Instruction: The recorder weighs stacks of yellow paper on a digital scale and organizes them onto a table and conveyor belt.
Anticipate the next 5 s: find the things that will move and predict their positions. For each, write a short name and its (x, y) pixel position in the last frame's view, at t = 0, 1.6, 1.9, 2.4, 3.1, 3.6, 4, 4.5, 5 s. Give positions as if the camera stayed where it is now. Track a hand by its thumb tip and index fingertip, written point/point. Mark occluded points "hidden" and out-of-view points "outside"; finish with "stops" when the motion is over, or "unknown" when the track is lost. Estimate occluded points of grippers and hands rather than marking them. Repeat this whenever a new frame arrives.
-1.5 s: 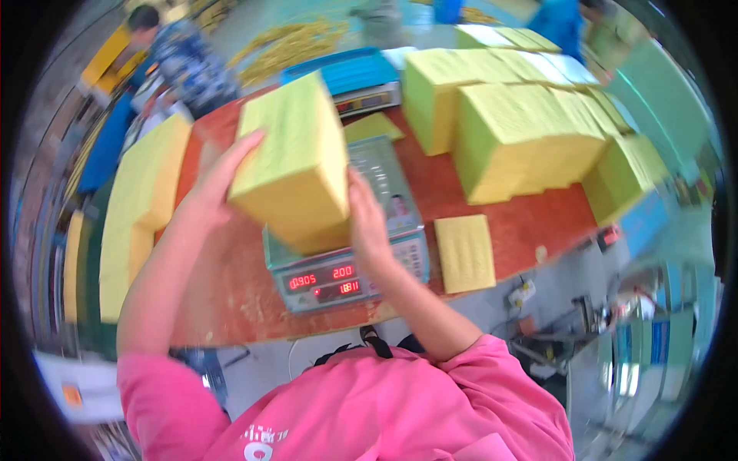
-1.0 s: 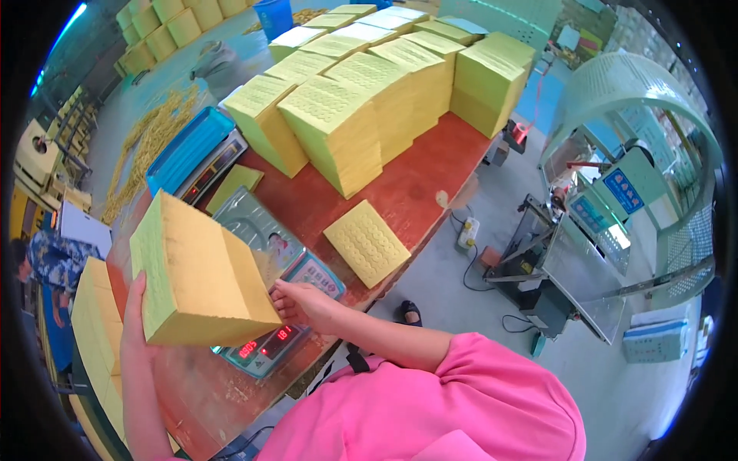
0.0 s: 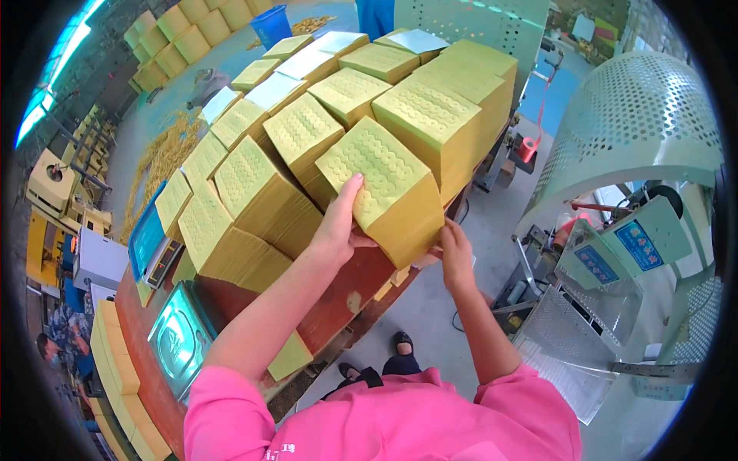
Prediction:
tall yellow paper stack: (386, 194) hidden hidden hidden (351, 217) stops
yellow paper stack: hidden (129, 372) (134, 381) (137, 390) (175, 434) (196, 448) (203, 452) (151, 392) (152, 361)
yellow paper stack: hidden (110, 349) (110, 349) (116, 344) (156, 376) (166, 401) stops
left hand: (359, 178)/(372, 185) (119, 364)/(115, 365) (129, 374)/(121, 374) (138, 387)/(129, 384) (182, 434)/(163, 427) (199, 447)/(179, 440) (196, 457)/(180, 448) (157, 403)/(158, 385) (165, 389)/(174, 379)
right hand: (444, 229)/(439, 221) (196, 423)/(192, 423) (123, 392)/(115, 387) (113, 349)/(107, 336) (151, 383)/(140, 367) (234, 450)/(232, 448) outside/(220, 452) (161, 420)/(143, 400) (155, 365)/(143, 351)

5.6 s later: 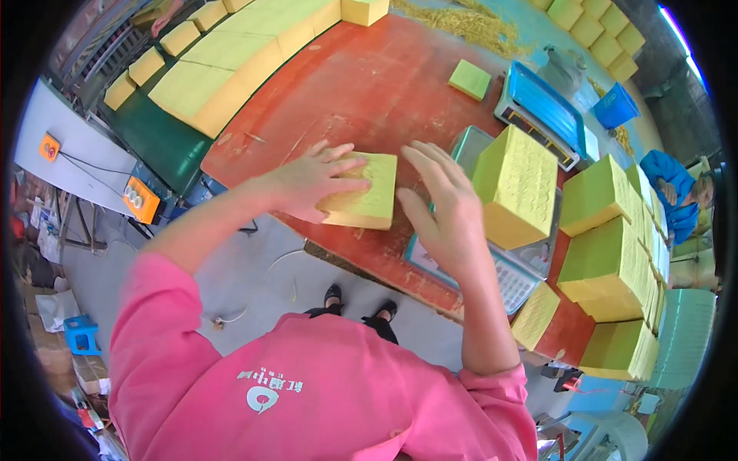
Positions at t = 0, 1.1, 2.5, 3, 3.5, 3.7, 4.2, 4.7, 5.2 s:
yellow paper stack: (515, 187) (515, 187) (515, 187) (502, 196) stops
yellow paper stack: (357, 190) (343, 230) (545, 153) (545, 144) (551, 161) stops
left hand: (326, 215)/(365, 180) (282, 238)/(311, 223) (509, 107)/(499, 122) (493, 123)/(497, 130) (314, 212)/(339, 220) (353, 209)/(377, 220) (388, 200)/(411, 208) (513, 345)/(525, 338) (516, 332)/(521, 329)
right hand: (410, 194)/(415, 151) (391, 258)/(388, 245) (571, 181)/(555, 168) (564, 177)/(544, 165) (497, 338)/(488, 326) (492, 336)/(485, 323) (505, 325)/(500, 315) (508, 356)/(503, 351) (511, 371)/(509, 365)

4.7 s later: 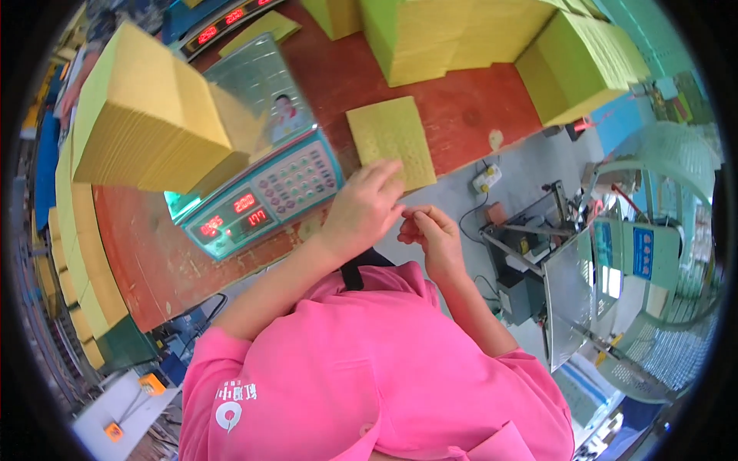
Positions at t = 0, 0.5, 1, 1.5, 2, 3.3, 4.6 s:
thin bunch of yellow sheets: (391, 143) (391, 143) (393, 138) (395, 138) (397, 137) (422, 128) (133, 67)
left hand: (397, 206)/(400, 188) (395, 185)/(393, 178) (395, 186)/(393, 179) (395, 192)/(395, 179) (394, 186)/(395, 180) (347, 149)/(336, 143) (91, 99)/(101, 112)
right hand: (418, 214)/(406, 215) (446, 219)/(434, 217) (446, 188)/(432, 183) (445, 209)/(432, 204) (442, 209)/(430, 204) (445, 156)/(435, 138) (133, 56)/(144, 23)

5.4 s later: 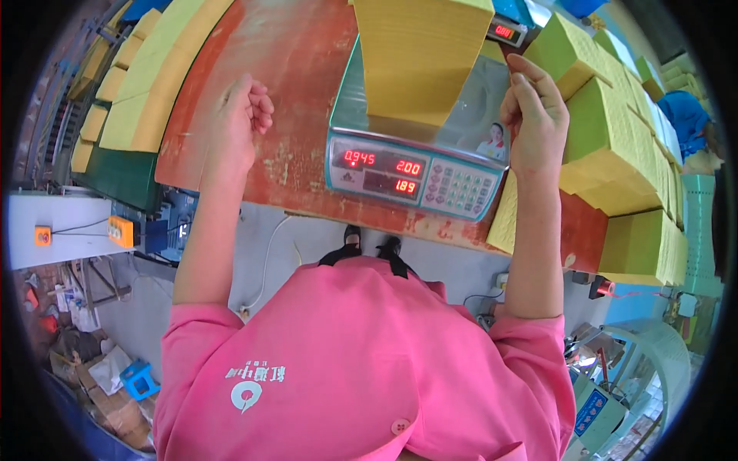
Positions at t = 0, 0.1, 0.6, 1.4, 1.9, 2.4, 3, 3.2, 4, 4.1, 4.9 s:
yellow paper stack: (411, 92) (411, 92) (411, 92) (415, 115) (557, 219) (604, 243) hidden hidden hidden hidden (619, 237)
yellow paper stack: (417, 29) (417, 29) (417, 29) (401, 47) (559, 183) (629, 221) hidden hidden hidden hidden hidden
yellow paper stack: hidden hidden hidden hidden hidden hidden (128, 136) (128, 136) (133, 126) (133, 125) (221, 186)
left hand: (245, 76)/(260, 92) (251, 77)/(266, 92) outside (394, 14)/(399, 38) (562, 178)/(547, 177) (632, 229)/(616, 223) (617, 203)/(593, 141) (431, 140)/(386, 102) (144, 128)/(138, 123) (144, 129)/(139, 123) (211, 185)/(202, 164)
right hand: (518, 78)/(510, 63) (514, 80)/(505, 65) (481, 23)/(464, 23) (421, 160)/(401, 152) (554, 256)/(543, 236) (592, 277)/(590, 267) (544, 246)/(540, 242) (475, 225)/(465, 224) (188, 159)/(188, 164) (191, 169)/(191, 175) (255, 233)/(249, 215)

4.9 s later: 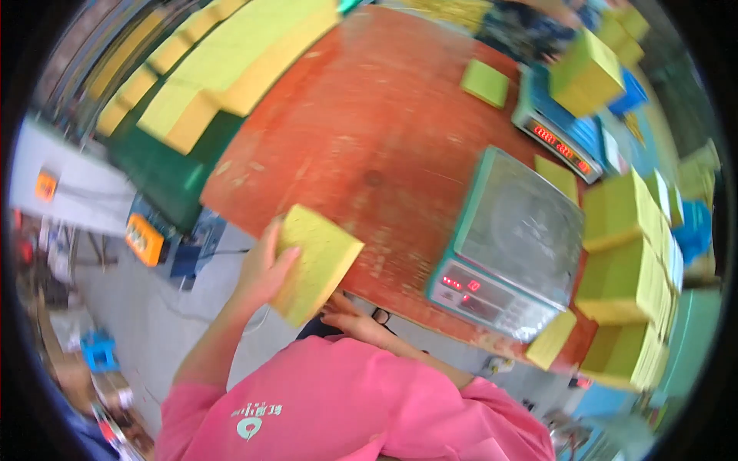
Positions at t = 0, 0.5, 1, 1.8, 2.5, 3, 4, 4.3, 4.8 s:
yellow paper stack: (311, 263) (562, 220) (526, 210) (548, 219) stops
yellow paper stack: (236, 78) (236, 78) (236, 78) (251, 84) (308, 201) (308, 241) (510, 216) (592, 190) (584, 191)
left hand: (292, 251)/(280, 220) (534, 212)/(539, 180) (368, 140)/(374, 134) (257, 85)/(249, 63) (319, 183)/(336, 159) (275, 229)/(287, 212) (428, 235)/(461, 193) (605, 159)/(575, 159) (598, 167)/(558, 159)
right hand: (330, 313)/(318, 287) (588, 285)/(601, 252) (545, 233)/(554, 208) (275, 56)/(286, 48) (330, 180)/(344, 162) (329, 256)/(346, 241) (546, 278)/(529, 246) (615, 211)/(594, 201) (599, 215)/(577, 208)

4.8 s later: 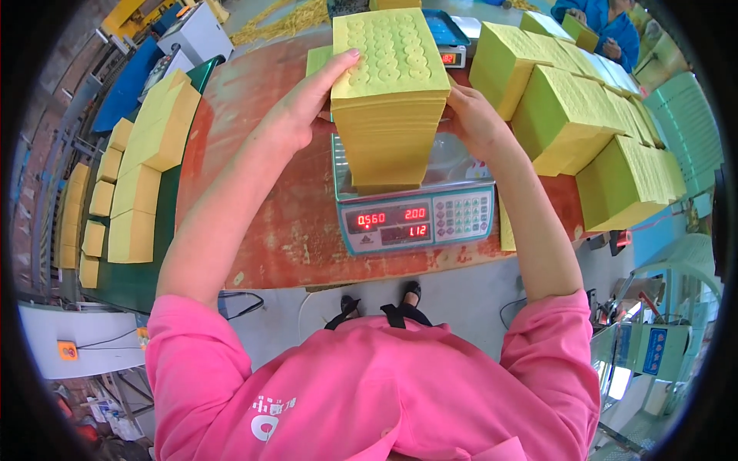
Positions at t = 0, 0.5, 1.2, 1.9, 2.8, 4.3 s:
yellow paper stack: (389, 161) (395, 149) (398, 137) (398, 137) (414, 165) hidden
yellow paper stack: (389, 75) (394, 70) (392, 94) (392, 94) (374, 111) hidden
left hand: (356, 50)/(360, 73) (332, 87)/(367, 85) (206, 261)/(226, 254) (288, 56)/(309, 63) (354, 85)/(369, 101) (391, 224)/(377, 204)
right hand: (435, 80)/(417, 92) (432, 81)/(414, 86) (547, 161)/(515, 149) (482, 91)/(454, 89) (448, 216)/(434, 213) (475, 275)/(471, 274)

